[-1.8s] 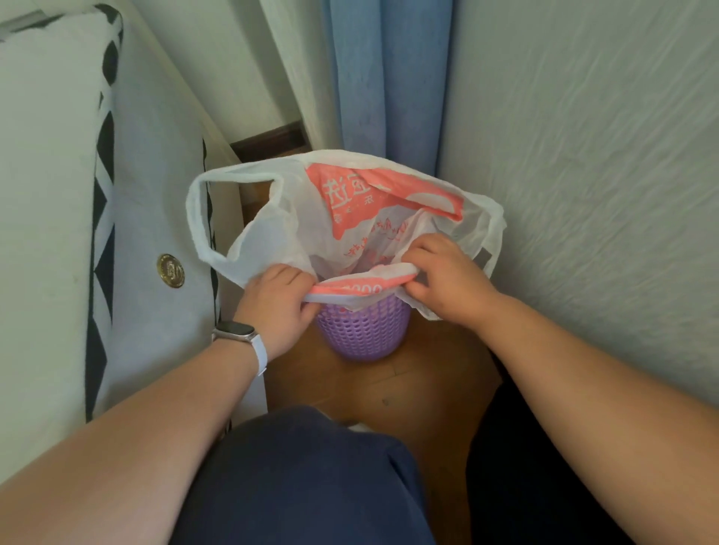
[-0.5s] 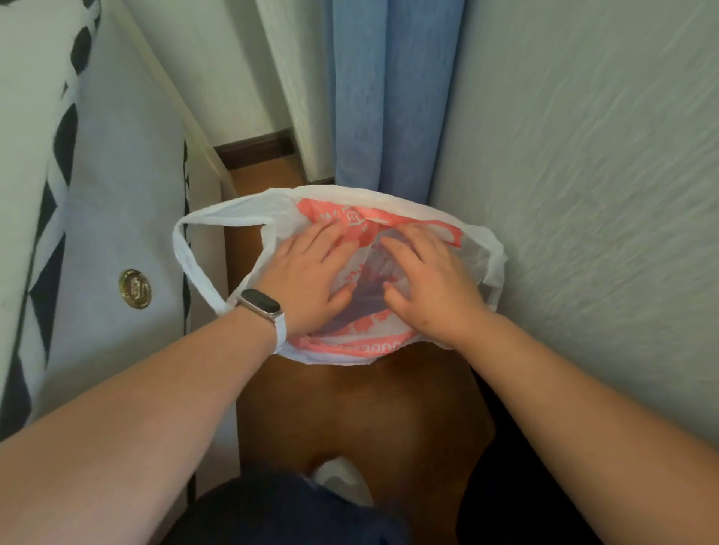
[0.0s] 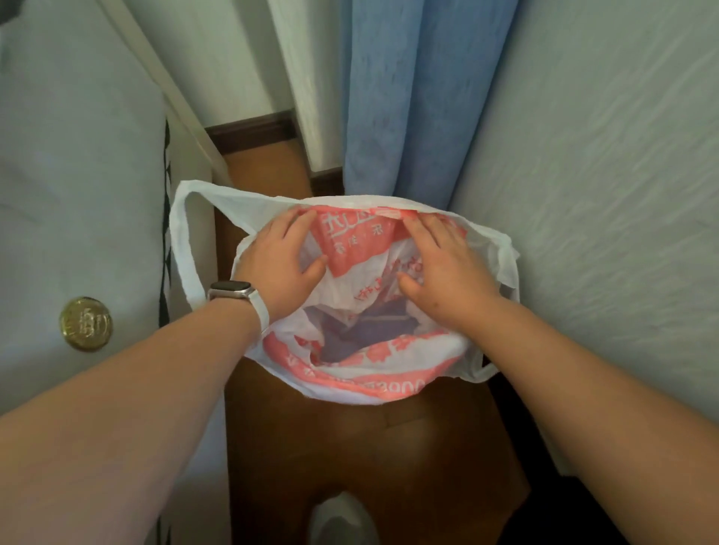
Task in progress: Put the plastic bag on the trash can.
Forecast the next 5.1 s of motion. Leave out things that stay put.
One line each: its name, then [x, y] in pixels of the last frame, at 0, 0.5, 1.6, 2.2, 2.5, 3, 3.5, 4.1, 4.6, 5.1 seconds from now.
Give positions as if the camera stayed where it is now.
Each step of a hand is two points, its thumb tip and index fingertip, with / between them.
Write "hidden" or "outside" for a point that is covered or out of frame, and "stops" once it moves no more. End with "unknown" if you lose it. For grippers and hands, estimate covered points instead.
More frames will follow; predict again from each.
white plastic bag with red print: [359, 294] [358, 301] [358, 311] [354, 311] [354, 312] [369, 312] [342, 294] [324, 276] [368, 339] [381, 316]
purple perforated trash can: [365, 328] [365, 328] [365, 328] [365, 328] [365, 328] [365, 328] [341, 312] [328, 298] [351, 427] [337, 442]
left hand: [325, 253]/[312, 208] [316, 254]/[304, 216] [346, 228]/[338, 206] [290, 309]/[272, 263] [274, 311]/[265, 268] [335, 311]/[328, 285] [425, 380]/[412, 341] [377, 336]/[371, 318] [352, 301]/[347, 295] [385, 265]/[379, 255]
right hand: [399, 269]/[408, 213] [416, 256]/[422, 231] [390, 239]/[385, 215] [425, 302]/[447, 255] [431, 302]/[451, 252] [442, 313]/[453, 264] [436, 332]/[426, 294] [394, 336]/[393, 301] [384, 312]/[392, 289] [409, 270]/[419, 271]

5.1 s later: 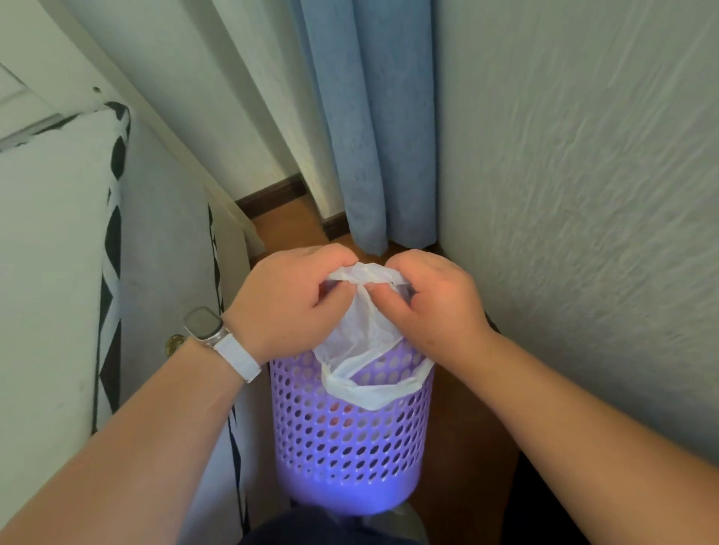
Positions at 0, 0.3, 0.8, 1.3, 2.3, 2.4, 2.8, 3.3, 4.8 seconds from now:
white plastic bag with red print: [362, 312] [364, 308] [371, 279] [373, 285] [379, 283] [373, 284] [377, 275] [386, 291] [382, 268]
purple perforated trash can: [352, 410] [357, 414] [385, 401] [370, 387] [369, 382] [366, 388] [381, 370] [383, 384] [411, 376]
left hand: [353, 278]/[354, 273] [363, 281]/[351, 276] [344, 256]/[337, 271] [366, 260]/[362, 239] [360, 252]/[361, 247] [348, 247]/[342, 260] [331, 234]/[324, 256] [368, 252]/[360, 252] [359, 246]/[322, 279]
right hand: [375, 279]/[389, 279] [373, 279]/[383, 275] [387, 257]/[410, 253] [383, 256]/[416, 260] [386, 255]/[413, 257] [379, 258]/[404, 255] [405, 241]/[425, 238] [386, 252]/[416, 257] [420, 233]/[423, 227]

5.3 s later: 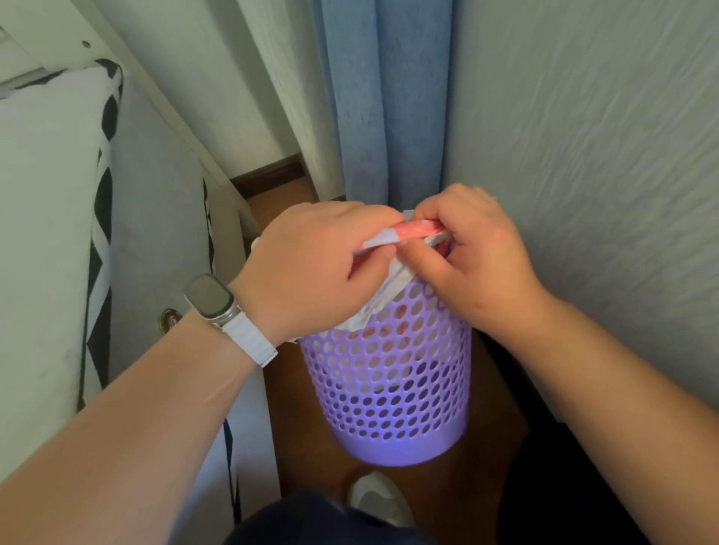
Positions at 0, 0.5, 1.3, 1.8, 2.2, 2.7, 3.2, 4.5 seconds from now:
white plastic bag with red print: [395, 249] [379, 226] [402, 232] [393, 223] [397, 234] [390, 214] [378, 233] [408, 221]
purple perforated trash can: [391, 357] [399, 331] [392, 353] [400, 342] [392, 353] [399, 342] [370, 351] [391, 359]
left hand: [394, 238]/[406, 221] [350, 212]/[358, 210] [396, 235]/[395, 212] [361, 224]/[355, 233] [380, 232]/[380, 228] [347, 218]/[345, 225] [376, 231]/[330, 245] [369, 214]/[366, 217]
right hand: [401, 231]/[412, 227] [427, 209]/[425, 217] [402, 229]/[420, 226] [413, 224]/[425, 213] [403, 230]/[426, 232] [433, 204]/[445, 208] [395, 239]/[405, 246] [403, 219]/[418, 219]

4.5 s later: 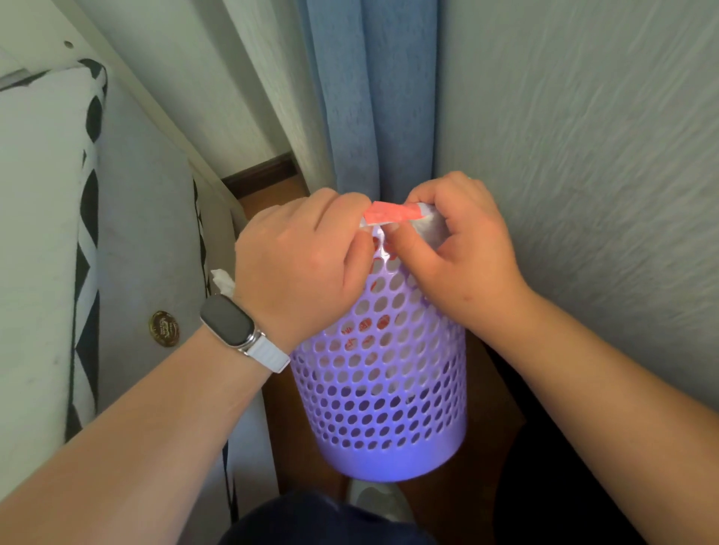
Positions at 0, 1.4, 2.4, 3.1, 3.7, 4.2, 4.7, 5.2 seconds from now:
white plastic bag with red print: [395, 216] [389, 220] [375, 221] [378, 223] [392, 229] [384, 228] [386, 238] [384, 238]
purple perforated trash can: [382, 354] [378, 345] [373, 338] [384, 334] [387, 348] [385, 342] [370, 354] [375, 351]
left hand: [355, 210]/[353, 213] [332, 204]/[329, 212] [337, 201]/[333, 209] [343, 210]/[343, 218] [372, 221]/[350, 230] [356, 226]/[344, 234] [369, 226]/[345, 236] [355, 229]/[335, 240]
right hand: [391, 214]/[406, 214] [415, 200]/[429, 198] [401, 205]/[420, 196] [398, 212]/[428, 173] [413, 211]/[419, 209] [382, 233]/[402, 211] [396, 227]/[401, 220] [400, 226]/[409, 222]

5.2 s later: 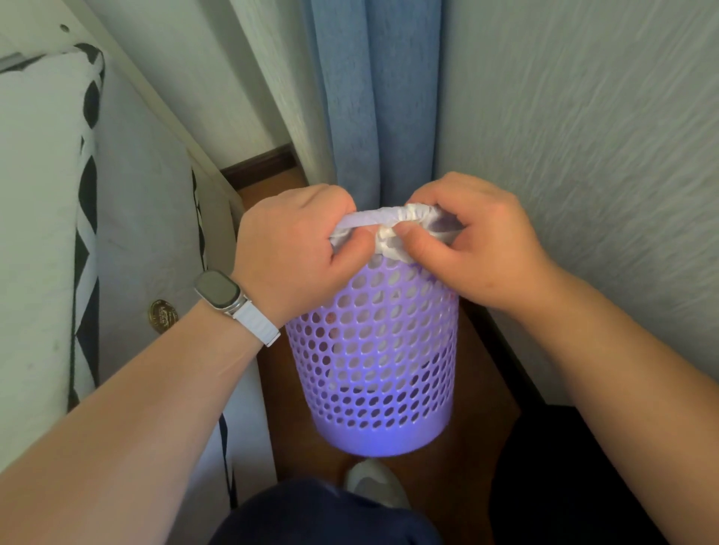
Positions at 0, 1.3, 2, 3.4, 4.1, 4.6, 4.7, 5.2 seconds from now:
white plastic bag with red print: [385, 227] [390, 200] [398, 214] [392, 201] [391, 204] [382, 213] stops
purple perforated trash can: [375, 339] [394, 330] [364, 333] [389, 323] [381, 322] [376, 333] [379, 333] [365, 331]
left hand: [357, 217]/[337, 229] [348, 190]/[346, 192] [379, 212]/[379, 203] [347, 188]/[347, 193] [378, 214]/[362, 187] [349, 204]/[341, 208] [351, 205]/[343, 209] [376, 213]/[369, 202]
right hand: [402, 215]/[410, 212] [417, 194]/[423, 177] [395, 212]/[409, 211] [405, 194]/[429, 181] [409, 203]/[432, 201] [401, 202]/[407, 194] [402, 203]/[408, 195] [396, 217]/[407, 209]

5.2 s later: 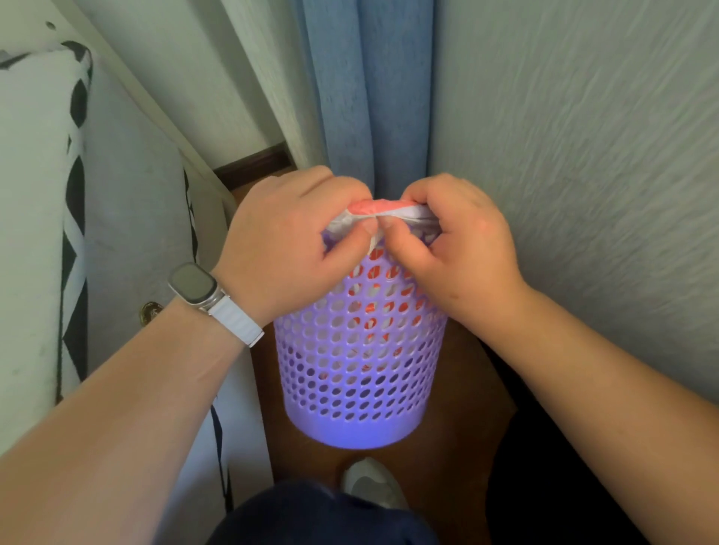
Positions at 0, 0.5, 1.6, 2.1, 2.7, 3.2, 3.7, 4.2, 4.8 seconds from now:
white plastic bag with red print: [380, 212] [380, 202] [392, 194] [390, 204] [385, 192] [391, 201] [390, 194] [392, 210] [394, 208]
purple perforated trash can: [359, 331] [375, 322] [390, 321] [367, 326] [382, 302] [375, 332] [378, 305] [383, 335] [383, 303]
left hand: [369, 211]/[363, 201] [347, 199]/[333, 204] [347, 201]/[338, 207] [367, 202]/[380, 190] [331, 200]/[342, 194] [369, 203]/[373, 184] [334, 196]/[339, 195] [374, 216]/[376, 191] [338, 200]/[342, 186]
right hand: [389, 216]/[400, 208] [407, 190]/[413, 189] [415, 190]/[427, 189] [388, 203]/[407, 203] [419, 192]/[424, 180] [398, 199]/[409, 198] [409, 198]/[420, 177] [390, 210]/[416, 208] [418, 194]/[429, 177]

